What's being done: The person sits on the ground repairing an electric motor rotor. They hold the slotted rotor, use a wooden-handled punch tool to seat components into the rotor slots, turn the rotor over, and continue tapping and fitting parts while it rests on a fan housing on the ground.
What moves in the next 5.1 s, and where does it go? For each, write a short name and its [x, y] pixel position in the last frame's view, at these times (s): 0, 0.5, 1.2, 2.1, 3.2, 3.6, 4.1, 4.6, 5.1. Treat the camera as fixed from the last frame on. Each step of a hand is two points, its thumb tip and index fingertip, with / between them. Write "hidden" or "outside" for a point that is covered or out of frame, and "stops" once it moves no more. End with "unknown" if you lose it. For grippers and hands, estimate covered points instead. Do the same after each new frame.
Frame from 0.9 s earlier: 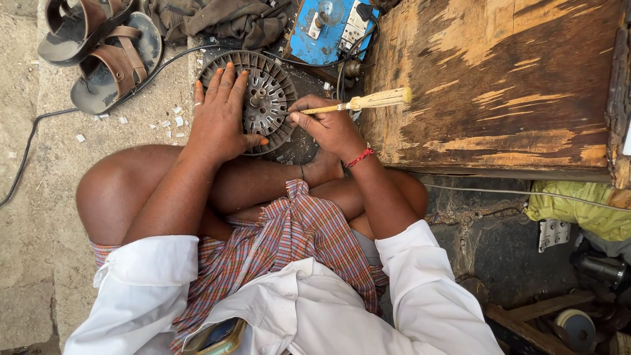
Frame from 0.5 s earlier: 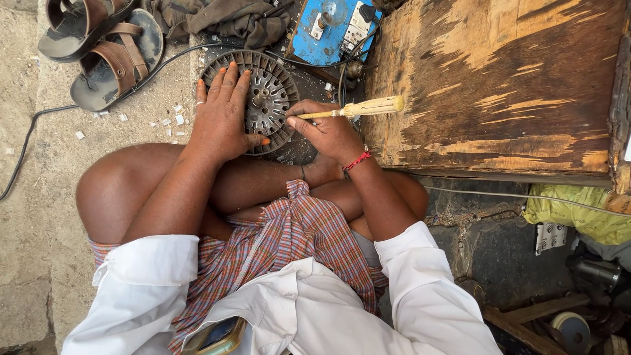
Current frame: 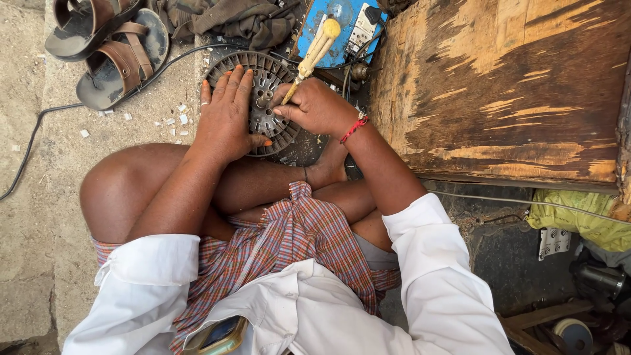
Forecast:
long screwdriver-like punch tool with pale yellow handle: [301, 76] [352, 98] [352, 100] [315, 110] [325, 141] [324, 118] [373, 105] [319, 91] [331, 72]
left hand: [268, 149]/[246, 71] [268, 148]/[246, 69] [268, 148]/[245, 69] [268, 149]/[245, 69] [314, 185]/[311, 174] [304, 175]/[301, 163] [248, 119]/[238, 102] [265, 140]/[241, 87] [264, 140]/[241, 88]
right hand: [275, 112]/[275, 109] [307, 107]/[304, 105] [304, 106]/[301, 104] [289, 108]/[289, 106] [318, 128]/[318, 105] [323, 147]/[328, 121] [323, 124]/[322, 112] [290, 105]/[290, 93] [299, 89]/[297, 78]

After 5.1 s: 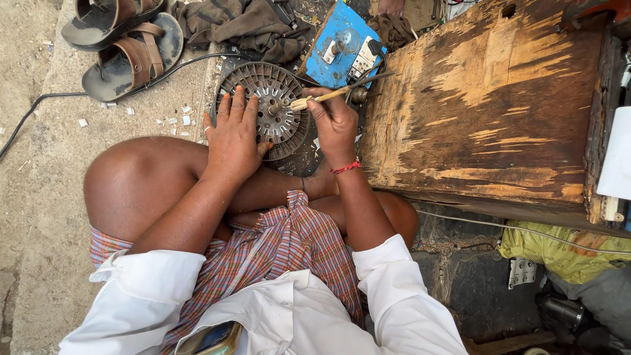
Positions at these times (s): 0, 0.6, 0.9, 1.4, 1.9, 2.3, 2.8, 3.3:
long screwdriver-like punch tool with pale yellow handle: [339, 92] [336, 82] [323, 84] [324, 86] [312, 73] [327, 57] [308, 68] [300, 59]
left hand: [267, 148]/[252, 97] [267, 149]/[252, 97] [266, 150]/[250, 97] [265, 150]/[248, 97] [262, 150]/[245, 96] [264, 150]/[241, 94] [265, 149]/[241, 93] [266, 150]/[236, 98]
right hand: [308, 103]/[308, 93] [304, 95]/[304, 84] [295, 98]/[294, 86] [299, 98]/[299, 88] [288, 88]/[289, 79] [295, 78]/[293, 67] [285, 82]/[283, 72] [275, 79]/[273, 69]

